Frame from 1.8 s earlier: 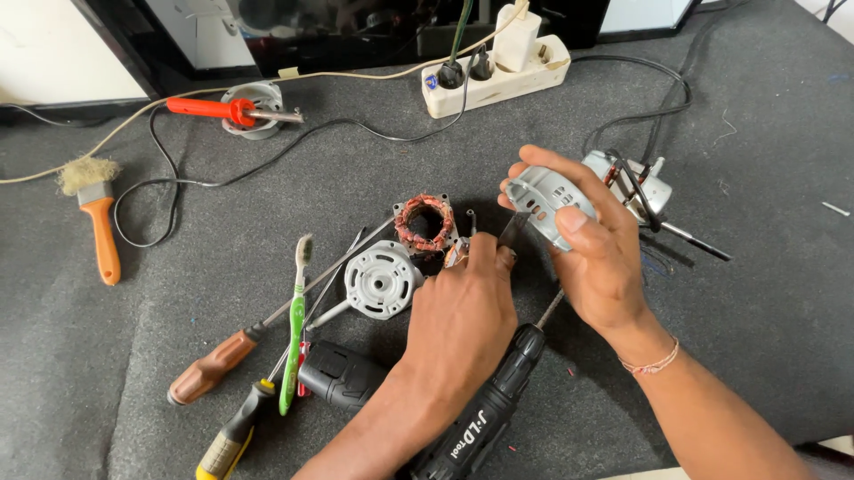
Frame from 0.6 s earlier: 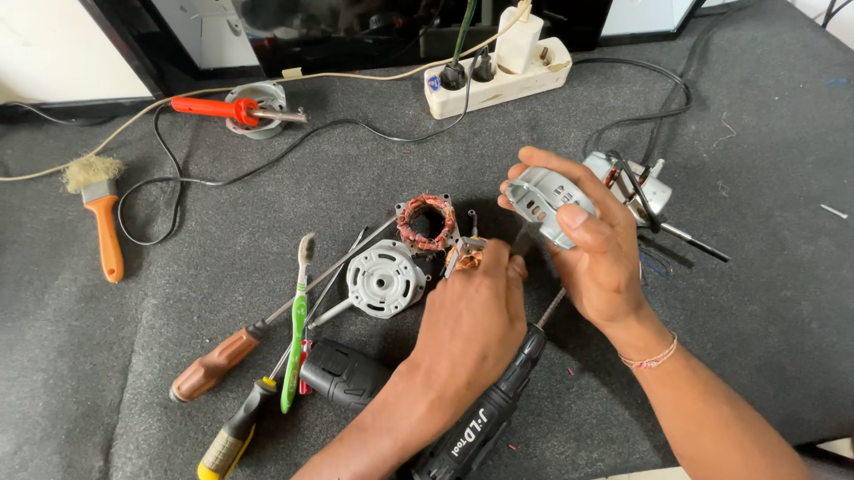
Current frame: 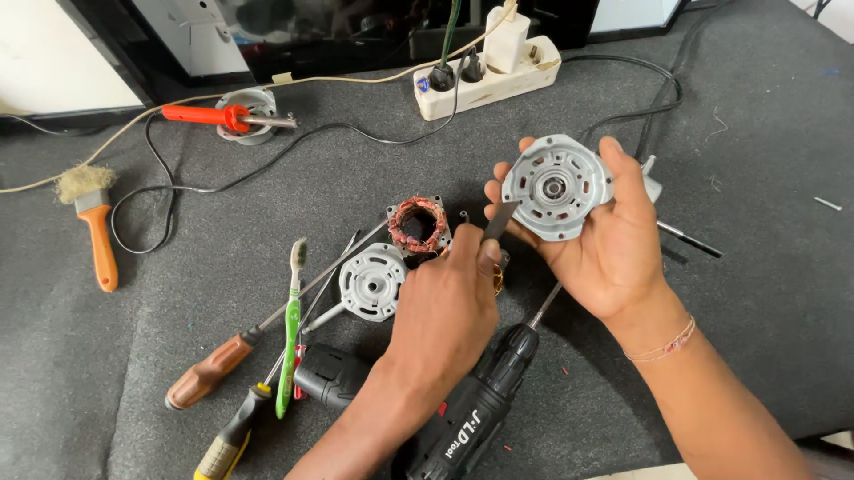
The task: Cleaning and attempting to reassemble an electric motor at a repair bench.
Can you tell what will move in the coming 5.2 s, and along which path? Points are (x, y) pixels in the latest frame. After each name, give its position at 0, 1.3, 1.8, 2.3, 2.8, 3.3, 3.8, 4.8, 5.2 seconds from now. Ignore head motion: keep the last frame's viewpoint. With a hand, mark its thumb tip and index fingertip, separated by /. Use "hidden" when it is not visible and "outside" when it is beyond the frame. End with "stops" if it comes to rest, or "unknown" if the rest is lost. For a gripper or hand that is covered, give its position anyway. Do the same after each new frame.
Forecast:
silver motor end cover: (556, 187) (558, 185) (565, 180) (571, 178) (574, 178) (580, 178) (543, 202) (547, 202) (537, 231)
flat dark metal file: (499, 223) (499, 221) (519, 237) (526, 243) (527, 241) (526, 241) (521, 243) (512, 230) (514, 244)
left hand: (488, 251)/(475, 258) (490, 250)/(483, 260) (512, 262)/(501, 266) (519, 270)/(510, 277) (518, 268)/(504, 275) (517, 271)/(504, 276) (509, 271)/(498, 277) (502, 259)/(487, 268) (505, 271)/(488, 275)
right hand: (611, 145)/(530, 145) (612, 145)/(532, 143) (623, 148)/(548, 137) (631, 150)/(561, 133) (635, 150)/(565, 132) (642, 148)/(571, 130) (566, 210)/(520, 156) (584, 197)/(523, 147) (565, 199)/(516, 197)

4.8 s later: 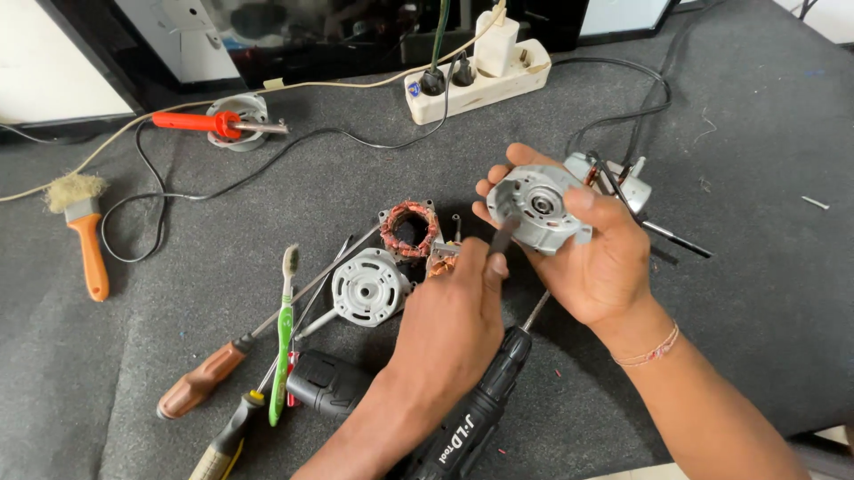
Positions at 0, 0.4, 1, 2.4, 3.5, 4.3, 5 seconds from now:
silver motor end cover: (539, 207) (529, 236) (520, 243) stops
flat dark metal file: (504, 235) (507, 248) stops
left hand: (495, 263)/(480, 273) (498, 275)/(481, 279) (503, 282)/(488, 277) (504, 284)/(488, 280) (506, 283)/(490, 286) (504, 283)/(490, 288) (501, 284)/(485, 282)
right hand: (575, 202)/(514, 151) (557, 204)/(508, 202) (534, 221)/(495, 219) (541, 211)/(497, 213) stops

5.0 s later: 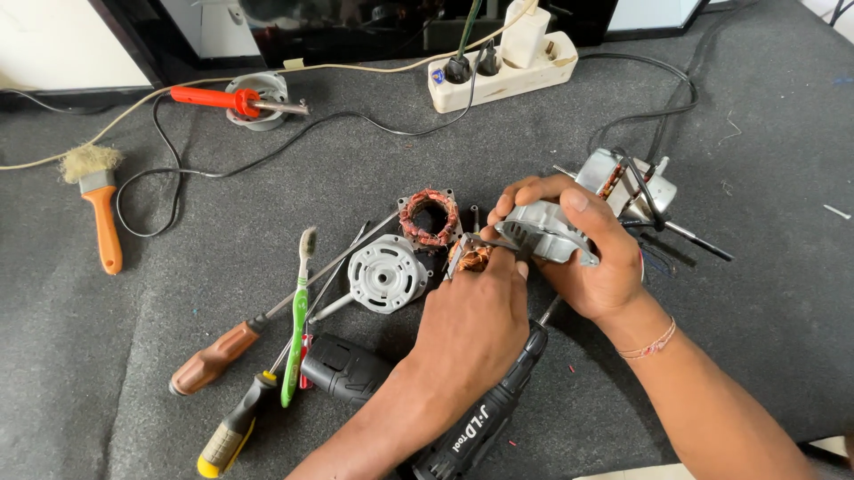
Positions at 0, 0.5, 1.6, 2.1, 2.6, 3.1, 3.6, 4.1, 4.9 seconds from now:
silver motor end cover: (546, 233) (544, 232) (547, 231) (550, 229) (558, 213) (551, 226) (546, 235) (552, 235) (562, 238)
flat dark metal file: (526, 248) (529, 251) (531, 251) (537, 262) (516, 236) (522, 239) stops
left hand: (518, 277)/(501, 274) (518, 278)/(503, 280) (519, 278)/(506, 278) (516, 286)/(519, 309) (501, 260)/(512, 254) (521, 260)/(504, 260) (514, 261)/(499, 267) (518, 264)/(499, 262) (523, 272)/(507, 277)
right hand: (571, 201)/(524, 203) (568, 204)/(522, 203) (571, 204)/(526, 199) (579, 201)/(531, 195) (601, 175)/(527, 169) (578, 218)/(523, 188) (565, 235)/(522, 208) (574, 231)/(536, 213) (584, 231)/(548, 214)

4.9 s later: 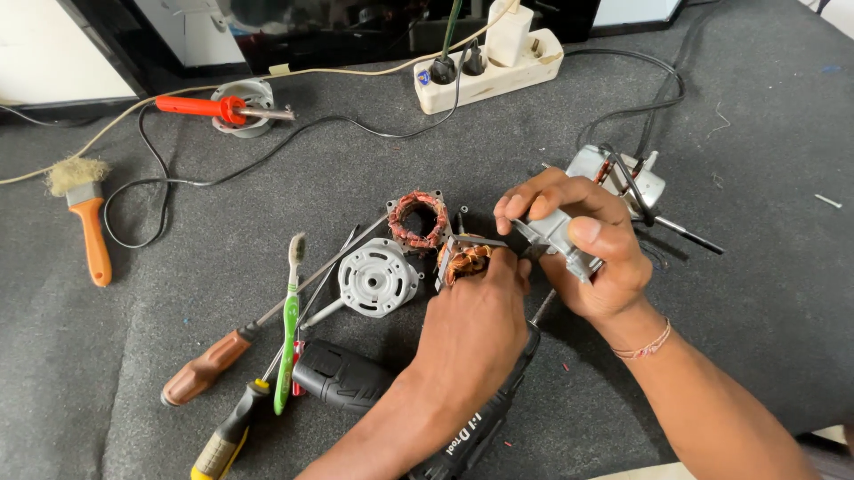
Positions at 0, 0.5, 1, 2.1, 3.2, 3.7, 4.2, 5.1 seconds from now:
left hand: (518, 274)/(503, 279) (519, 276)/(505, 283) (518, 270)/(502, 269) (512, 269)/(494, 264) (509, 269)/(490, 260) (508, 267)/(495, 268) (517, 271)/(500, 273) (520, 273)/(504, 278)
right hand: (577, 234)/(541, 217) (584, 239)/(543, 221) (580, 238)/(540, 219) (576, 239)/(531, 224) (571, 238)/(524, 223) (572, 235)/(526, 220) (565, 239)/(521, 220) (572, 236)/(527, 217)

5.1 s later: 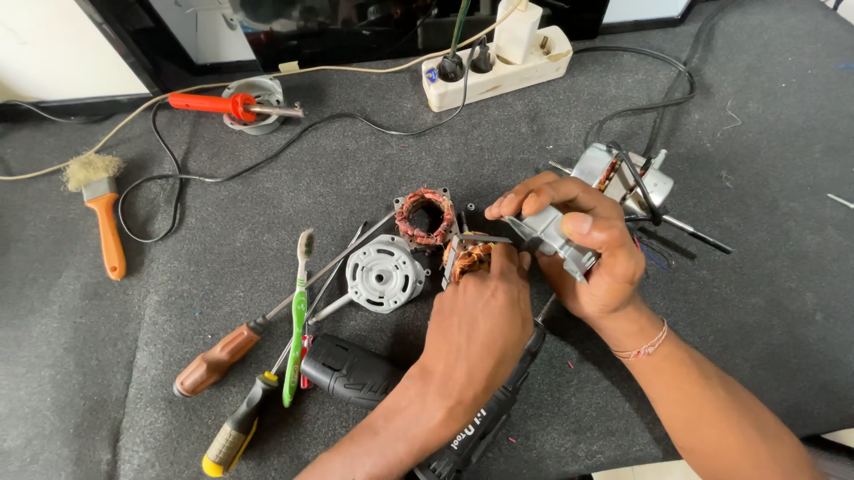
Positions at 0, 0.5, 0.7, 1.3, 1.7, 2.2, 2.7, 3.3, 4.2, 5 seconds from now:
flat dark metal file: (518, 241) (522, 248) (522, 247) (518, 244) (519, 243) (522, 247) (527, 252) (533, 254) stops
left hand: (523, 270)/(507, 275) (527, 277)/(513, 282) (527, 274)/(512, 283) (526, 271)/(507, 278) (524, 272)/(508, 282) (527, 274)/(510, 284) (530, 280)/(515, 288) (531, 277)/(522, 285) (537, 275)/(515, 288) (532, 275)/(514, 290)
right hand: (575, 233)/(530, 214) (577, 232)/(534, 215) (576, 231)/(532, 212) (577, 235)/(533, 215) (578, 235)/(534, 217) (577, 238)/(533, 217) (578, 239)/(533, 215) (564, 238)/(550, 209) (576, 239)/(532, 175) (574, 249)/(522, 202)

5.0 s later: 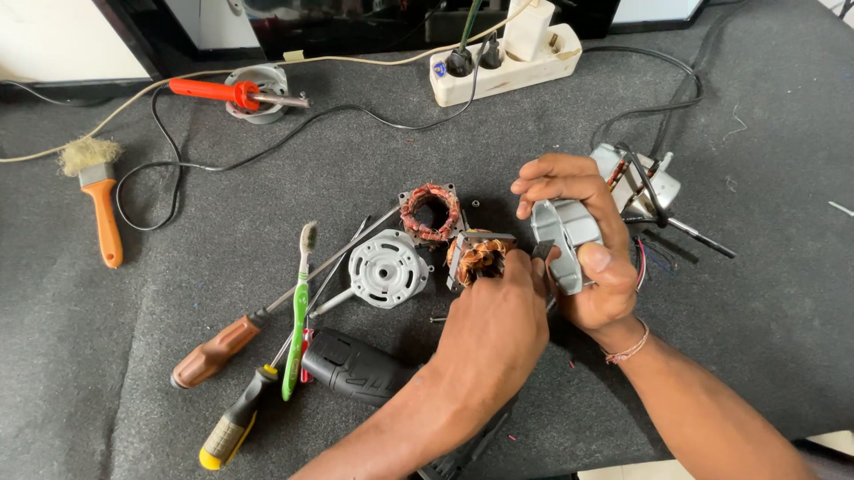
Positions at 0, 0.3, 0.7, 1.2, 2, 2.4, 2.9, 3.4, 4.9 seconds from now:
silver motor end cover: (566, 243) (568, 243) (561, 245) (555, 244) (546, 243) stops
flat dark metal file: (540, 252) (540, 251) (541, 254) (535, 251) (517, 245) (517, 238) (520, 245) (526, 253) (519, 245)
left hand: (538, 272)/(518, 287) (537, 271)/(517, 283) (538, 275)/(519, 285) (533, 270)/(514, 285) (513, 258)/(491, 253) (512, 254)/(492, 255) (517, 264)/(494, 250) (524, 274)/(504, 274) (515, 264)/(494, 260)
right hand: (588, 247)/(533, 198) (590, 247)/(531, 201) (583, 251)/(520, 212) (574, 248)/(511, 218) (565, 242)/(498, 220) (571, 236)/(498, 215) (565, 243)/(496, 222) (563, 249)/(499, 223) (566, 242)/(496, 220)

